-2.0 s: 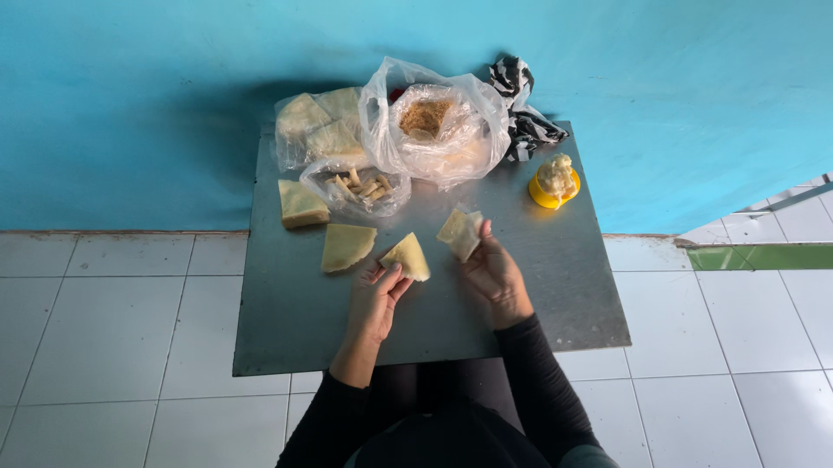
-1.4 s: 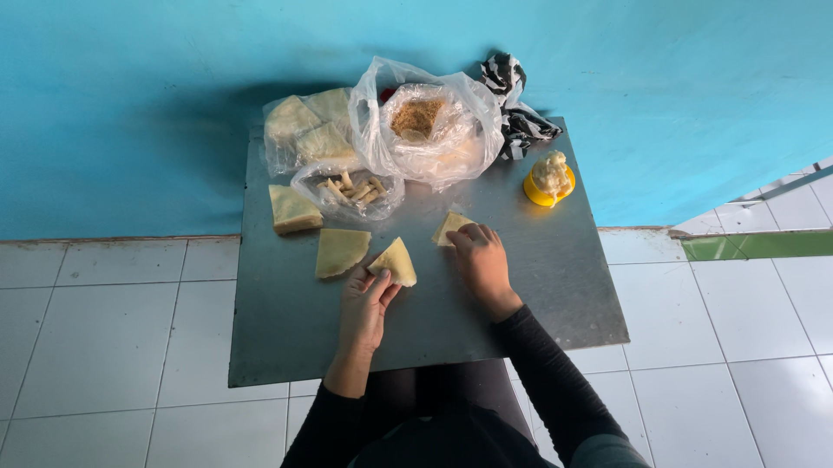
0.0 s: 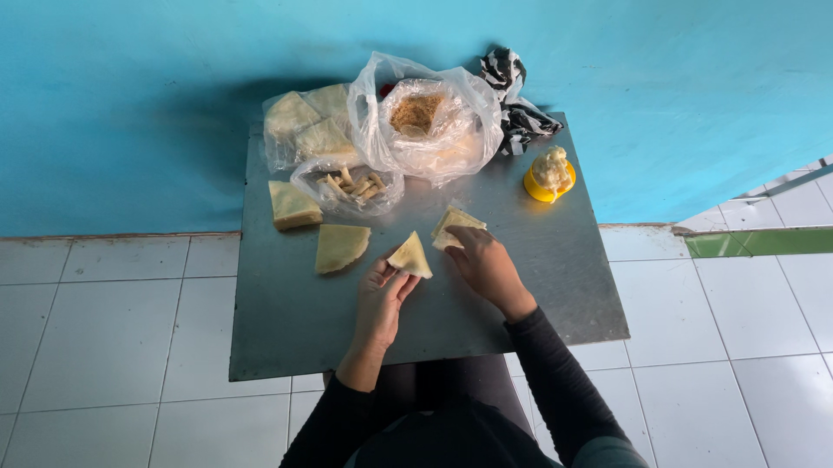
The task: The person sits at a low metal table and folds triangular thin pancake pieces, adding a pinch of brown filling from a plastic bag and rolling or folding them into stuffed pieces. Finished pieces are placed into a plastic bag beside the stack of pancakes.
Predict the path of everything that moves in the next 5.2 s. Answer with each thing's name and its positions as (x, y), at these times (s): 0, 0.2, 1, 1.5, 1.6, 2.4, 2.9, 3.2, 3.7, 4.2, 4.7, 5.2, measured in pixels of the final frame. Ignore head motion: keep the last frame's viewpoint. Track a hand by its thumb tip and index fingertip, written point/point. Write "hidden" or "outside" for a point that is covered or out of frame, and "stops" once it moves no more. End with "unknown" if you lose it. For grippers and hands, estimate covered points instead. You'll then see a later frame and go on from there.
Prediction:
thin triangular pancake piece: hidden hidden hidden hidden hidden hidden hidden hidden (432, 255) (445, 257) (466, 237) (464, 239)
thin triangular pancake piece: (411, 256) (418, 254) (422, 258) (422, 266) (422, 264) (397, 264) (401, 264) (420, 266) (434, 268) (425, 276) stops
left hand: (406, 266)/(406, 246) (415, 269)/(413, 244) (426, 275)/(420, 253) (418, 273)/(419, 270) (419, 274)/(421, 269) (374, 266)/(385, 258) (377, 264)/(389, 258) (407, 270)/(412, 266) (427, 278)/(427, 269) (407, 274)/(413, 271) (396, 272)/(401, 270) (407, 274)/(408, 270)
right hand: (448, 249)/(450, 232) (436, 268)/(440, 247) (440, 273)/(441, 267) (429, 286)/(429, 273) (429, 286)/(429, 275) (467, 243)/(463, 226) (458, 257)/(451, 237) (429, 284)/(433, 253) (439, 279)/(435, 266) (464, 258)/(455, 254) (461, 263)/(454, 247) (451, 263)/(448, 245)

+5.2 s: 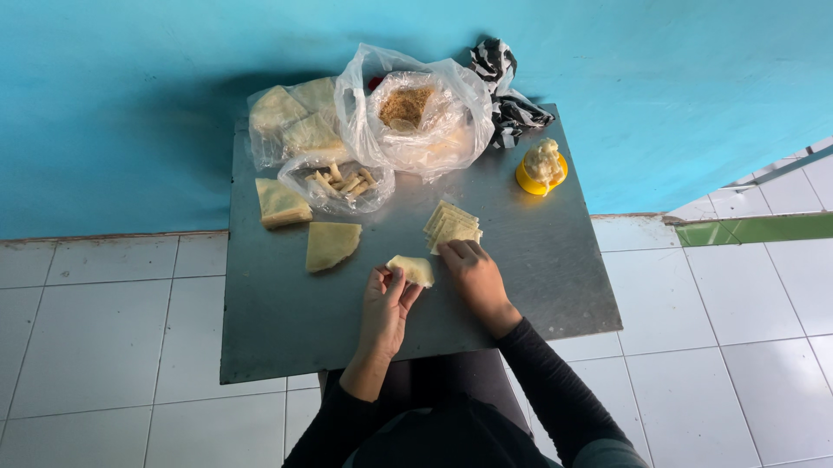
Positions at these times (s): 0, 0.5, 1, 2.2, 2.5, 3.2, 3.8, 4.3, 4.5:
thin triangular pancake piece: hidden (435, 286) (476, 226) hidden hidden hidden hidden hidden hidden
thin triangular pancake piece: (413, 270) (424, 266) (402, 260) (455, 247) (454, 251) (464, 251) stops
left hand: (400, 271)/(401, 266) (426, 272)/(423, 264) (392, 262)/(395, 262) (439, 247)/(429, 253) (440, 251)/(427, 261) (444, 251)/(424, 246) (442, 253)/(431, 245) stops
right hand: (445, 259)/(441, 241) (436, 281)/(433, 270) (480, 225)/(475, 221) (469, 241)/(472, 236) (471, 246)/(475, 240) (548, 205)/(565, 168) (543, 204)/(547, 181) (571, 198)/(562, 192) (549, 210)/(542, 198)

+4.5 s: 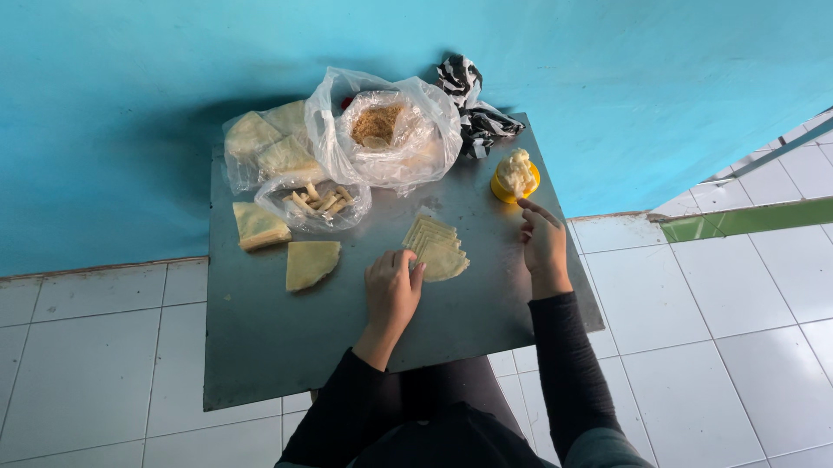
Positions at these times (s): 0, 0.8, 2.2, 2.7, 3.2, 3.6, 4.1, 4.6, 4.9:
left hand: (423, 266)/(413, 258) (425, 266)/(416, 259) (433, 278)/(430, 261) stops
right hand: (528, 215)/(521, 204) (516, 192)/(528, 191) (469, 249)/(428, 237) (468, 251)/(429, 250) (464, 210)/(424, 197) (462, 234)/(426, 215) (453, 229)/(414, 218) (458, 232)/(427, 213) (455, 211)/(421, 205)

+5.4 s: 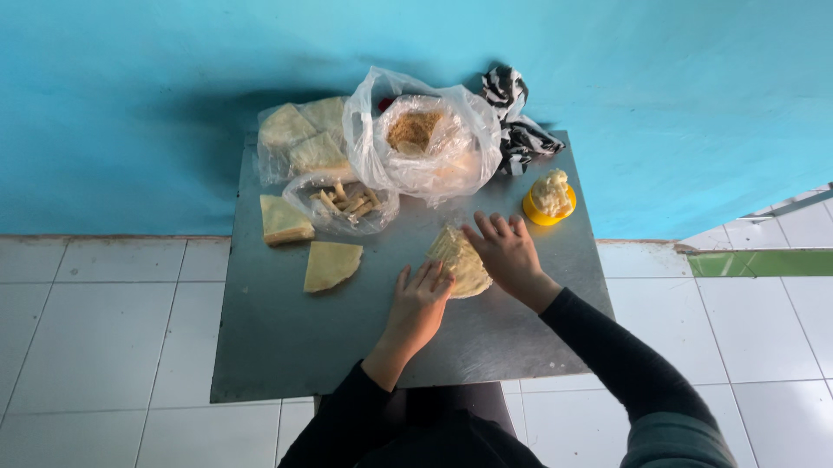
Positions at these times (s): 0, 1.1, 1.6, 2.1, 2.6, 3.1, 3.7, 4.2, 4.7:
thin triangular pancake piece: (469, 278) (469, 278) (458, 278) (462, 278) (456, 269) (402, 306) (422, 299) (412, 304) (412, 304)
left hand: (445, 292)/(449, 275) (444, 286)/(447, 277) (446, 282)/(434, 278) (448, 284)/(440, 282) (430, 268)/(433, 266) (389, 290)/(389, 281) (405, 297)/(405, 278) (388, 309)/(375, 296) (391, 299)/(383, 295)
right hand: (485, 250)/(458, 226) (490, 251)/(459, 226) (495, 292)/(464, 271) (466, 301)/(471, 274) (466, 247)/(470, 224) (450, 173)/(451, 148) (436, 138)/(435, 134) (438, 126)/(435, 128) (464, 125)/(454, 125)

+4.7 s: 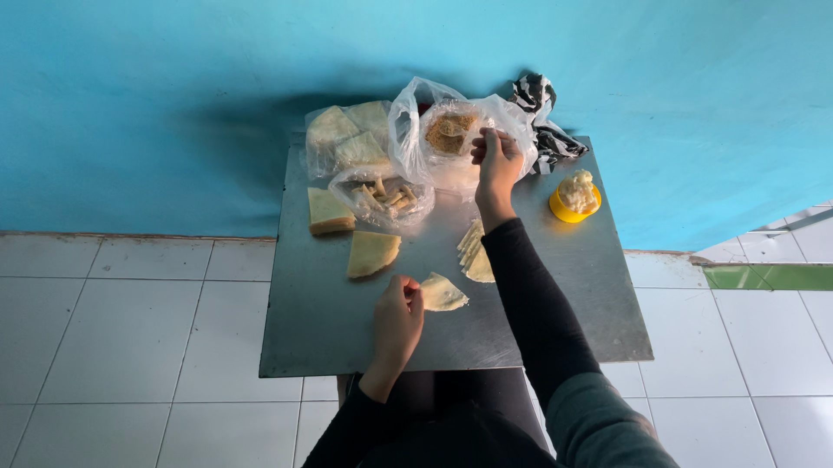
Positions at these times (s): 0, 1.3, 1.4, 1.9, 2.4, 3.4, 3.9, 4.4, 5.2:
thin triangular pancake piece: (442, 294) (435, 299) (434, 300) (440, 301) (438, 300) (431, 292) (429, 292) (430, 291) (427, 262)
small clear plastic spoon: (461, 133) (451, 303) (461, 297) hidden hidden hidden hidden hidden hidden
left hand: (421, 290)/(414, 286) (407, 296)/(404, 283) (403, 297)/(404, 283) (422, 300)/(415, 287) (426, 309)/(428, 302) (421, 307)/(423, 302) (427, 300)/(423, 296) (430, 295)/(420, 290) (416, 250)/(411, 250)
right hand: (492, 129)/(482, 129) (485, 313)/(477, 309) (495, 307)/(489, 302) (467, 193)/(486, 148) (458, 304)/(463, 299) (436, 313)/(432, 300) (439, 305)/(439, 297) (438, 295)/(444, 286) (434, 250)/(444, 236)

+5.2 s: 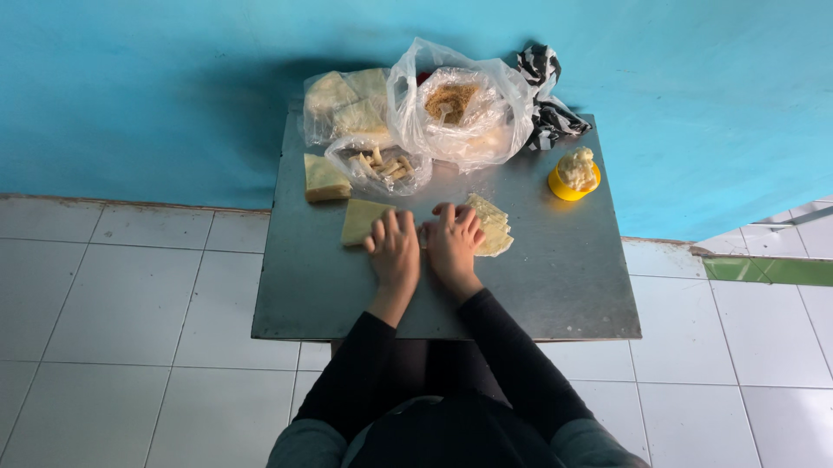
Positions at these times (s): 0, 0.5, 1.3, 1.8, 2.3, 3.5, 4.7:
thin triangular pancake piece: hidden hidden hidden (473, 245) (470, 249) (428, 265) (428, 271)
thin triangular pancake piece: hidden hidden (498, 227) (501, 239) (540, 257) stops
thin triangular pancake piece: (423, 237) (391, 153) hidden hidden hidden hidden hidden
left hand: (413, 225)/(407, 223) (399, 157)/(388, 150) (468, 247)/(473, 242) (475, 241)/(472, 237) (460, 250)/(463, 235) (409, 271)/(408, 251) (407, 281)/(398, 278)
right hand: (430, 225)/(441, 211) (463, 256)/(468, 249) (521, 215)/(517, 214) (524, 229)/(520, 223) (496, 246)/(486, 239) (448, 261)/(450, 253) (480, 106)/(474, 109)

